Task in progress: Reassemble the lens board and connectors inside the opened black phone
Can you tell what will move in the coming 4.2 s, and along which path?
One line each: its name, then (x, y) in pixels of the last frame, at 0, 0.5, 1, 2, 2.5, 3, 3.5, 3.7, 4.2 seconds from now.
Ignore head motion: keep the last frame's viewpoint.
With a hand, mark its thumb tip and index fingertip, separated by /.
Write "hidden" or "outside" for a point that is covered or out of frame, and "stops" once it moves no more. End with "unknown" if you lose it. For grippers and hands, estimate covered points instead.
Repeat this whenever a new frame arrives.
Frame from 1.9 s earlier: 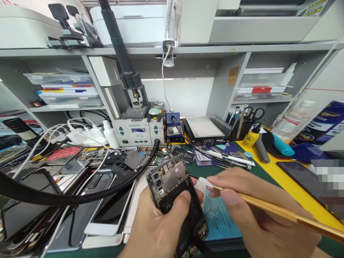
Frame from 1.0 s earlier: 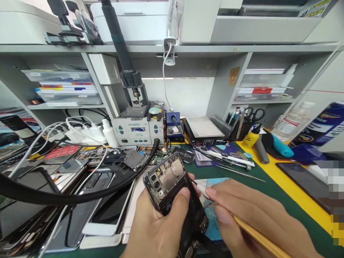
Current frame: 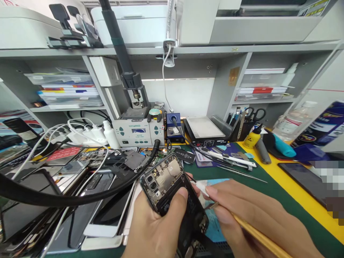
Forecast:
gold-handled craft knife: (245, 225) (240, 226) (233, 229) (228, 227) (226, 223) (223, 224) (219, 225) (227, 221) (222, 224)
right hand: (228, 205)/(208, 201) (224, 203)/(202, 200) (220, 207)/(201, 202) (218, 203)/(199, 200) (218, 202)/(203, 198) unknown

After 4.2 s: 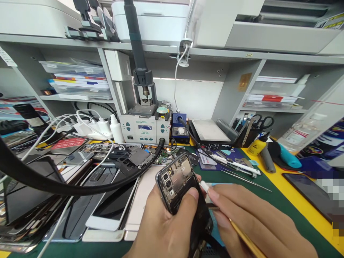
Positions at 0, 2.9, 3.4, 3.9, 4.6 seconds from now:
opened black phone: (184, 199) (180, 196) (186, 193) (174, 188) (170, 181)
gold-handled craft knife: (236, 228) hidden hidden (325, 235) (290, 169)
left hand: (200, 184)/(190, 170) (192, 183)/(168, 156) (190, 173)/(178, 153) (174, 164)/(170, 151) (169, 161)/(178, 151)

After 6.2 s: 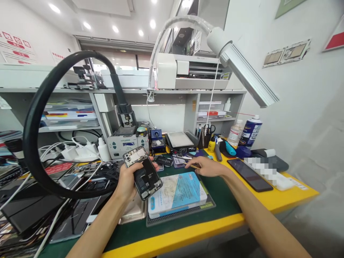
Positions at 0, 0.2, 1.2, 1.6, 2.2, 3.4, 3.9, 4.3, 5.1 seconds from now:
opened black phone: (143, 173) (144, 172) (164, 163) (161, 166) (166, 154) (162, 155) (163, 156) (162, 156) (163, 158)
gold-handled craft knife: (195, 165) (195, 165) (186, 148) (186, 148) (186, 148) hidden hidden hidden hidden
slim white-handled tool: (199, 155) (199, 155) (199, 155) (199, 155) (199, 155) (199, 155) (190, 154) (177, 153) (178, 156)
left hand: (147, 162)/(150, 158) (148, 162)/(152, 158) (172, 154)/(173, 150) (170, 153)/(174, 155) (177, 162)/(180, 160) (172, 156)/(175, 154) (172, 158)/(175, 157) (170, 158)/(174, 154) (170, 166)/(174, 159)
right hand: (196, 172)/(186, 171) (194, 171)/(188, 169) (174, 173)/(170, 179) (169, 176)/(169, 180) (175, 161)/(172, 166) (177, 160)/(174, 166) (185, 147)/(181, 150) (169, 154)/(159, 150) (169, 151)/(162, 153)

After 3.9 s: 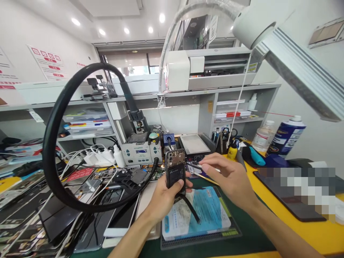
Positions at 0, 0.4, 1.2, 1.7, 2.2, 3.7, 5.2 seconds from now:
opened black phone: (176, 173) (175, 173) (177, 175) (176, 178) (176, 176) (169, 173) (159, 168)
slim white-handled tool: (207, 168) (191, 167) (193, 170) (191, 169) (192, 170) (196, 168) (217, 168)
left hand: (187, 177)/(190, 174) (184, 177)/(189, 171) (184, 185)/(189, 176) (186, 186)/(192, 179) (185, 186)/(189, 174) (184, 179)/(184, 175) (153, 157)/(172, 163)
right hand: (202, 165)/(197, 168) (183, 173)/(171, 168) (183, 168)/(175, 170) (185, 173)/(174, 169) (185, 171)/(174, 169) (194, 166)/(188, 166) (222, 154)/(217, 152)

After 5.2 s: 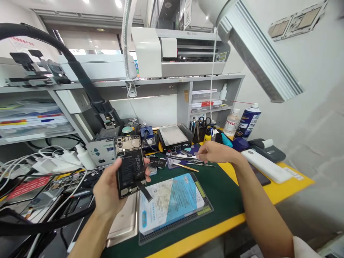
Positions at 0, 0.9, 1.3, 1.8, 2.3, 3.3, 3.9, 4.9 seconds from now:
opened black phone: (130, 166) (131, 167) (130, 161) (138, 174) (139, 183) (142, 186) (133, 184) (146, 187)
metal pry blade with light blue grip: hidden (209, 150) (186, 153) (176, 154) (164, 160) (172, 181) (172, 183) (167, 169)
left hand: (122, 154)/(145, 158) (116, 156)/(136, 154) (144, 170)/(133, 155) (152, 190)/(142, 156) (149, 205)/(147, 165) (149, 217)/(157, 171) (136, 219)/(142, 162) (151, 212)/(164, 169)
right hand: (198, 142)/(194, 141) (203, 132)/(199, 131) (191, 152)/(190, 152) (181, 153)/(172, 152) (168, 162)/(160, 160) (174, 179)/(172, 182) (173, 178)/(175, 180) (170, 170)/(174, 176)

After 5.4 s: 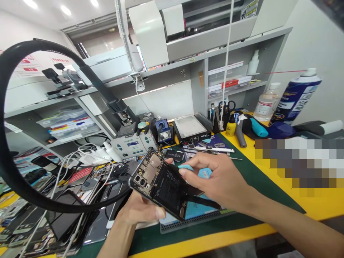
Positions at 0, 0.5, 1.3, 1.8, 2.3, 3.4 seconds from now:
opened black phone: (160, 184) (160, 183) (160, 187) (160, 192) (161, 191) (157, 183)
left hand: (163, 211)/(173, 165) (165, 210)/(169, 166) (158, 215)/(167, 170) (153, 213)/(171, 164) (151, 193)/(163, 169) (143, 182)/(167, 159)

